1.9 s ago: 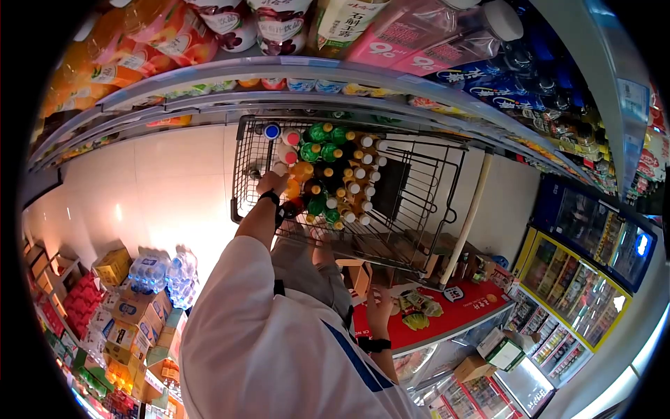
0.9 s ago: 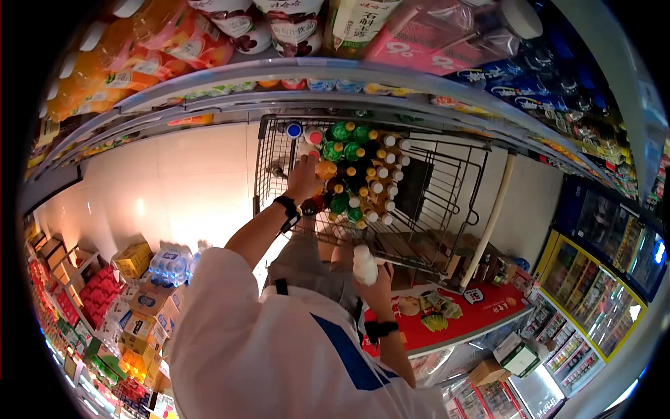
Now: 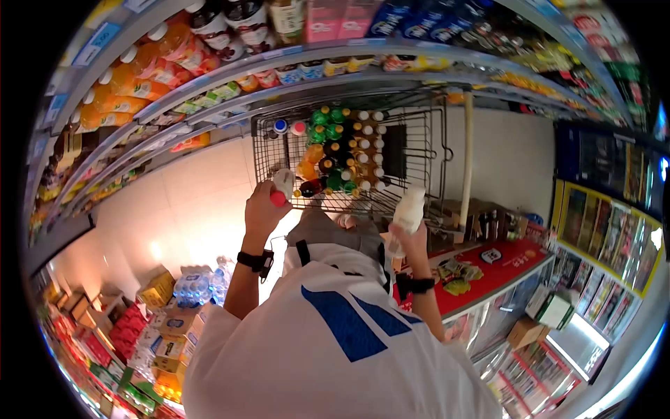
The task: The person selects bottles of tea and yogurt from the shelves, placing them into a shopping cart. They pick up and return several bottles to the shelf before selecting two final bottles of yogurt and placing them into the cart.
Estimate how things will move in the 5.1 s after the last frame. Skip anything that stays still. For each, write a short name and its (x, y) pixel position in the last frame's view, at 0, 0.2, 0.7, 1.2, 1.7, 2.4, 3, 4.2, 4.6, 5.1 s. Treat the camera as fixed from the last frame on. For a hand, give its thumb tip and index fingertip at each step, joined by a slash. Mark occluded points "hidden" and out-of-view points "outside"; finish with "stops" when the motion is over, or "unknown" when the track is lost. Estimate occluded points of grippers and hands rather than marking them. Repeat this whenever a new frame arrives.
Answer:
white yogurt bottle with purple label: (407, 213) (435, 220) (464, 222) (482, 247) (508, 247) (545, 196) (575, 183) (628, 78) (625, 69) (625, 69)
white yogurt bottle with pink cap and peach label: (282, 188) (295, 212) (443, 257) (488, 285) (454, 200) (486, 192) (542, 198) (525, 244) (521, 240) (503, 234)
left hand: (290, 201)/(276, 186) (302, 223)/(289, 208) (438, 286)/(431, 271) (502, 289)/(503, 286) (458, 203)/(473, 195) (503, 196)/(493, 178) (556, 200)/(547, 187) (541, 245)/(524, 239) (539, 244)/(520, 233) (522, 270)/(523, 230)
right hand: (393, 225)/(401, 211) (452, 214)/(427, 205) (483, 212)/(455, 203) (500, 240)/(472, 228) (533, 239)/(497, 232) (558, 192)/(545, 181) (580, 180)/(577, 168) unknown

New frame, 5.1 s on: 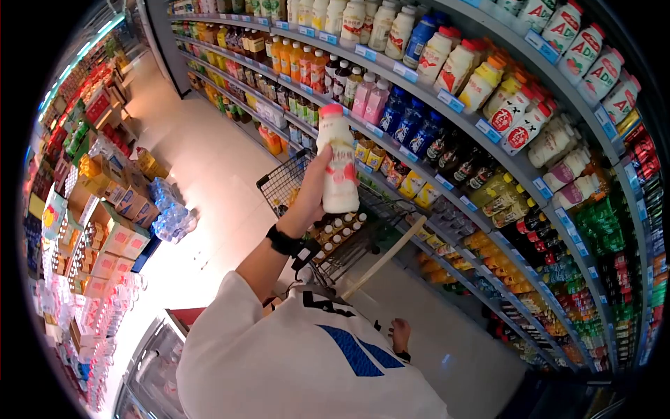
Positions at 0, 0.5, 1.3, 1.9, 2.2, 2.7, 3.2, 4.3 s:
white yogurt bottle with pink cap and peach label: (337, 160) (323, 145) (347, 166) (421, 254) (456, 269) (516, 248) (550, 138) (531, 135)
red-capped milk bottle with cow label: (528, 127) (528, 127) (528, 127) (528, 127) (531, 125) (521, 114) (517, 112) (515, 120)
red-capped milk bottle with cow label: (510, 111) (510, 111) (510, 111) (510, 111) (517, 106) (505, 96) (500, 94) (497, 105)
left hand: (325, 143)/(347, 151) (328, 139)/(338, 141) (349, 175)/(361, 159) (448, 215)/(472, 180) (533, 148)/(528, 98) (530, 134)/(520, 89) (523, 133)/(516, 91) (308, 253)/(309, 245)
right hand: (393, 318)/(394, 315) (367, 281)/(372, 282) (358, 264)/(381, 263) (402, 241)/(428, 242) (440, 257)/(459, 258) (501, 236)/(516, 234) (538, 139)/(552, 136) (364, 238)/(368, 229)

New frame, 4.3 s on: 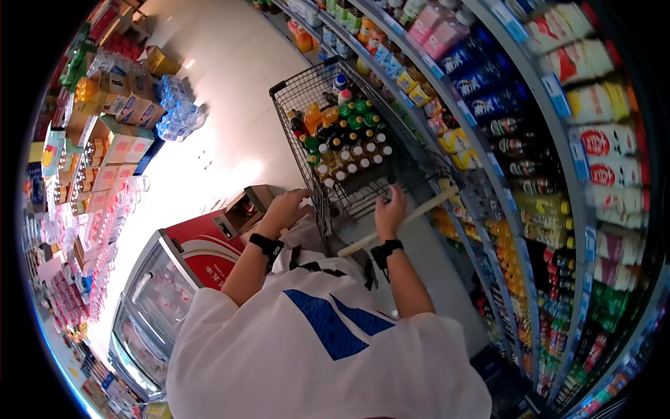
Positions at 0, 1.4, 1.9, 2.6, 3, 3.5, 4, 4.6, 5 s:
white yogurt bottle with pink cap and peach label: (344, 97) (314, 91) (331, 182) (488, 285) (597, 285) (616, 224) stops
left hand: (309, 204)/(312, 192) (307, 86)/(300, 81) (335, 185)/(329, 165) (449, 310)/(457, 274) (427, 304)/(442, 276) (390, 272)/(394, 246) (348, 207)/(347, 182) (333, 95)/(330, 85) (341, 88)/(342, 75)
right hand: (380, 193)/(388, 183) (394, 203)/(400, 199) (334, 196)/(360, 167) (496, 292)/(496, 264) (592, 273)/(604, 273) (615, 216)/(622, 213) (496, 204)/(508, 201) (396, 193)/(400, 196) (397, 201)/(402, 202)

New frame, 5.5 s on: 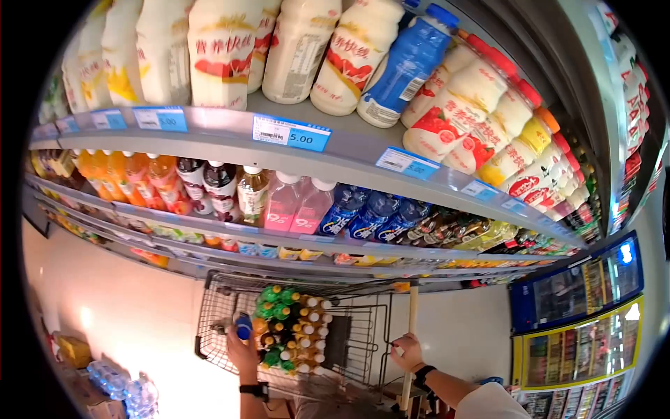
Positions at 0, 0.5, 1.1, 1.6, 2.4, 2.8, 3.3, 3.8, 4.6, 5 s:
blue and white yogurt bottle with blue cap: (243, 328) (353, 417) (438, 394) (428, 99) hidden hidden hidden hidden hidden hidden
wire shopping cart with drinks: (296, 333) (296, 333) (296, 333) (296, 333) (296, 333) (316, 343) (333, 348) (333, 349) (336, 353) (352, 351)
left hand: (251, 331)/(235, 323) outside/(322, 415) outside/(418, 400) (486, 164)/(430, 106) (380, 310)/(346, 281) outside outside outside/(302, 418) (264, 412)/(260, 408) (264, 402)/(258, 397)
right hand: (392, 346)/(394, 343) (376, 392)/(388, 359) (449, 406)/(425, 386) (493, 390)/(492, 378) (419, 393)/(426, 379) (406, 377)/(408, 368) (417, 376)/(418, 374) (417, 374)/(418, 372) (428, 374)/(438, 360) (440, 372)/(449, 361)

